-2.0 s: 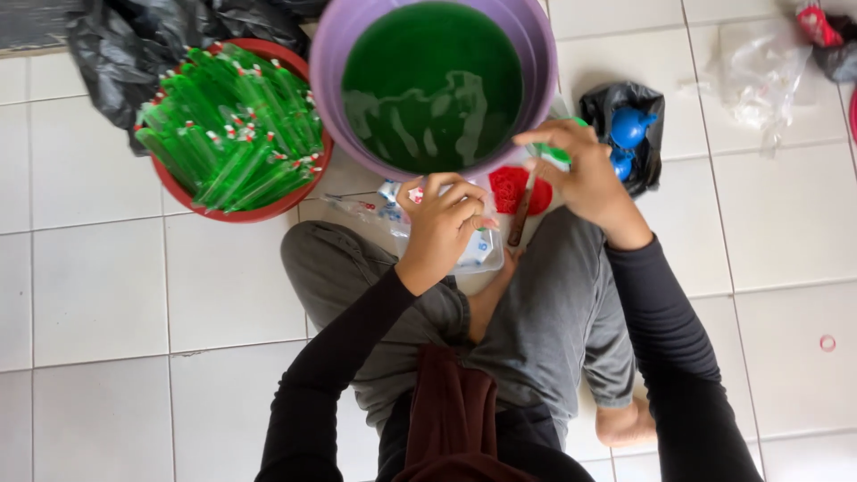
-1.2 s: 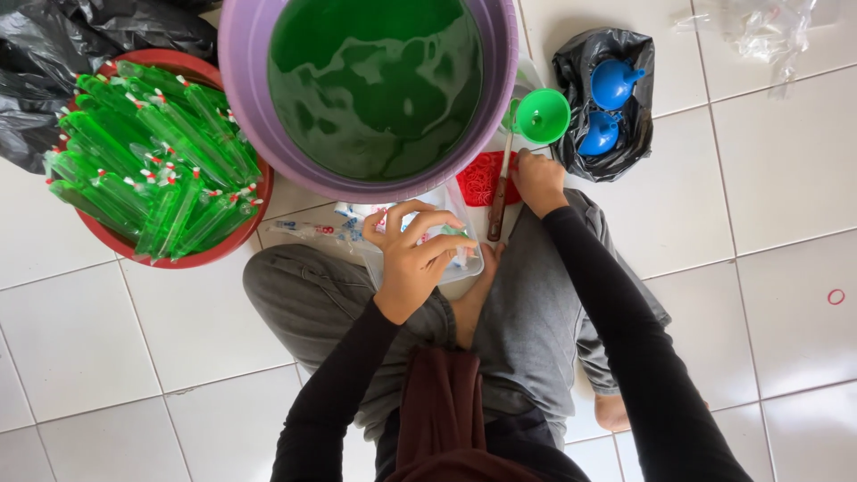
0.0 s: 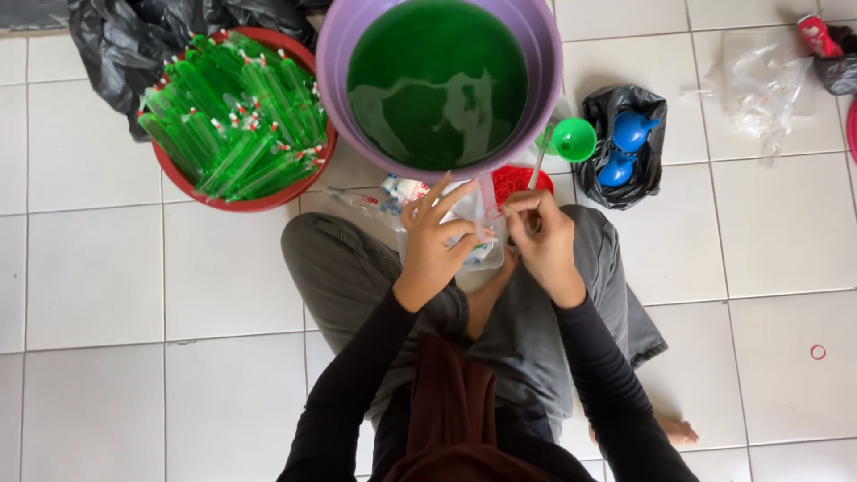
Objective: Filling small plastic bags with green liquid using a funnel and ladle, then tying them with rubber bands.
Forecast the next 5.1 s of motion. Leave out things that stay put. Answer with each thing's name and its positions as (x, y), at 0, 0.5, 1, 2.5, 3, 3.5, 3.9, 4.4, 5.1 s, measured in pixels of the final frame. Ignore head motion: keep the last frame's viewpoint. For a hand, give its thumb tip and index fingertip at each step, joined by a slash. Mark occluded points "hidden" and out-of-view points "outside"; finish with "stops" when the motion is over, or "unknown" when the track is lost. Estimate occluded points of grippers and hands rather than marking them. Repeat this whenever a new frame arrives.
small plastic bag of green liquid: (479, 238) (461, 240) (461, 164) (554, 187) (469, 164) (441, 183) (445, 218) (463, 202) (439, 207)
red rubber band: (502, 214) (490, 214) (503, 171) (516, 242) (483, 209) hidden hidden hidden hidden
left hand: (489, 233)/(477, 240) (490, 227)/(484, 222) (475, 154)/(475, 165) (582, 206)/(558, 211) (502, 202)/(486, 199) (478, 216)/(467, 216) (455, 199)/(450, 205) (434, 171)/(446, 178) (460, 188)/(455, 197)
right hand: (507, 208)/(512, 208) (504, 213)/(498, 208) (680, 198)/(664, 230) (465, 303)/(467, 305) (480, 240)/(472, 238) (451, 242)/(467, 222) (440, 243)/(446, 249) (503, 215)/(488, 231) (456, 213)/(453, 196)

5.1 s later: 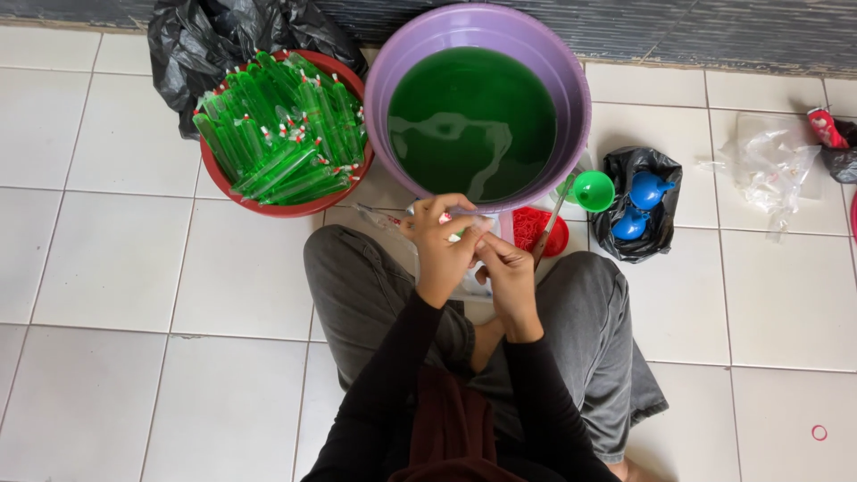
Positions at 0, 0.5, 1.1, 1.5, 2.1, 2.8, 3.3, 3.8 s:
small plastic bag of green liquid: (463, 233) (470, 234) (482, 245) (480, 244) (476, 209) (483, 235) (474, 256) (474, 241)
red rubber band: hidden hidden hidden (477, 241) (500, 215) (502, 218) (492, 230) (488, 229)
left hand: (486, 217)/(480, 225) (485, 222)/(482, 223) (487, 240)/(488, 234) (476, 232)/(482, 236) (475, 217)/(488, 216) (505, 245)/(500, 218) (479, 226)/(480, 227) (489, 217)/(483, 219)
right hand: (478, 241)/(477, 225) (486, 237)/(489, 236) (493, 238)/(485, 226) (486, 251)/(485, 261) (505, 221)/(489, 202) (505, 222)/(488, 215) (509, 230)/(492, 224) (486, 242)/(481, 222)

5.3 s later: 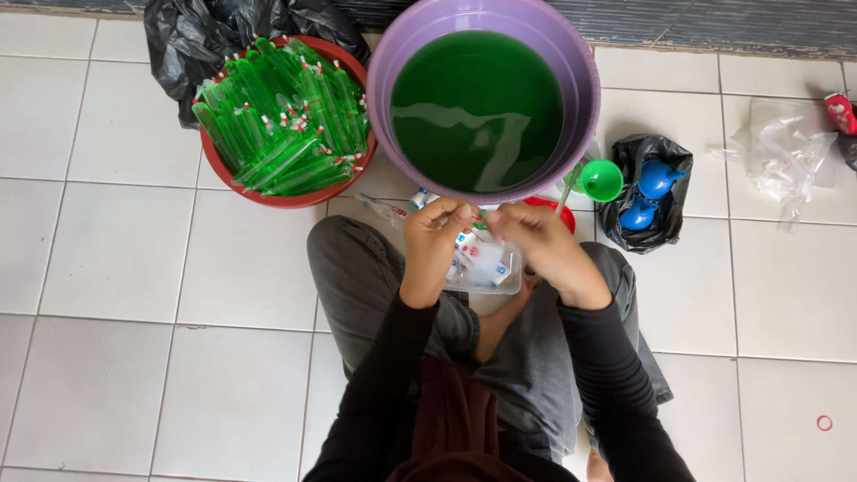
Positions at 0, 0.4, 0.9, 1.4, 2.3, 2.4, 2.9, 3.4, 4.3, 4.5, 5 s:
small plastic bag of green liquid: (479, 221) (474, 186) (478, 216) (461, 230) (448, 226) (440, 222) (323, 129) (299, 108) hidden hidden hidden
red rubber band: (479, 217) (496, 198) (487, 205) (478, 213) (465, 206) (452, 198) (296, 91) hidden hidden hidden hidden
left hand: (472, 205)/(475, 208) (476, 202)/(490, 200) (469, 212)/(465, 195) (478, 218)/(458, 187) (461, 226)/(442, 197) (457, 235)/(437, 201) (345, 152)/(326, 143) (321, 140)/(318, 118) (487, 261)/(491, 248) (484, 263)/(491, 252) (499, 277)/(510, 265)
right hand: (492, 217)/(495, 239) (500, 211)/(486, 188) (486, 214)/(487, 201) (487, 216)/(482, 207) (469, 201)/(467, 198) (457, 193)/(455, 190) (352, 177)/(345, 138) (332, 145)/(323, 120) (502, 266)/(518, 249) (525, 266)/(534, 253) (524, 258)/(531, 256)

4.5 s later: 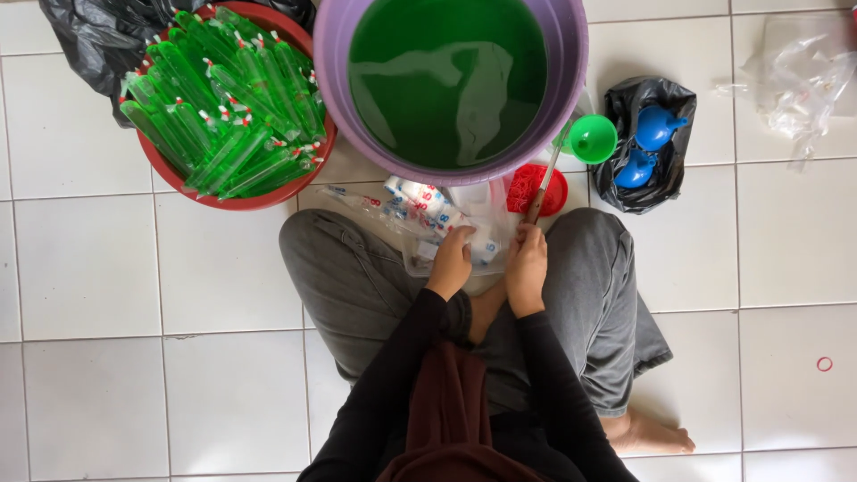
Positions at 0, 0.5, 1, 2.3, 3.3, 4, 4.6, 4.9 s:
green funnel: (591, 139) (591, 139) (591, 139) (591, 139) (538, 194) (498, 201) (491, 204) (501, 210)
empty clear plastic bag: (498, 210) (502, 220) (521, 204) (518, 225) (492, 227) (457, 244) (458, 233) (484, 222)
left hand: (468, 241)/(475, 227) (484, 254)/(496, 240) (490, 253)/(498, 238) (545, 231)/(542, 220) (511, 230)/(506, 211) (479, 237)/(473, 209) (472, 226)/(470, 208) (493, 224)/(489, 196)
right hand: (512, 239)/(520, 227) (511, 231)/(517, 228) (526, 226)/(525, 224) (545, 214)/(553, 202) (551, 231)/(563, 230) (507, 243)/(502, 239) (571, 181)/(554, 175) (521, 198)/(514, 183)

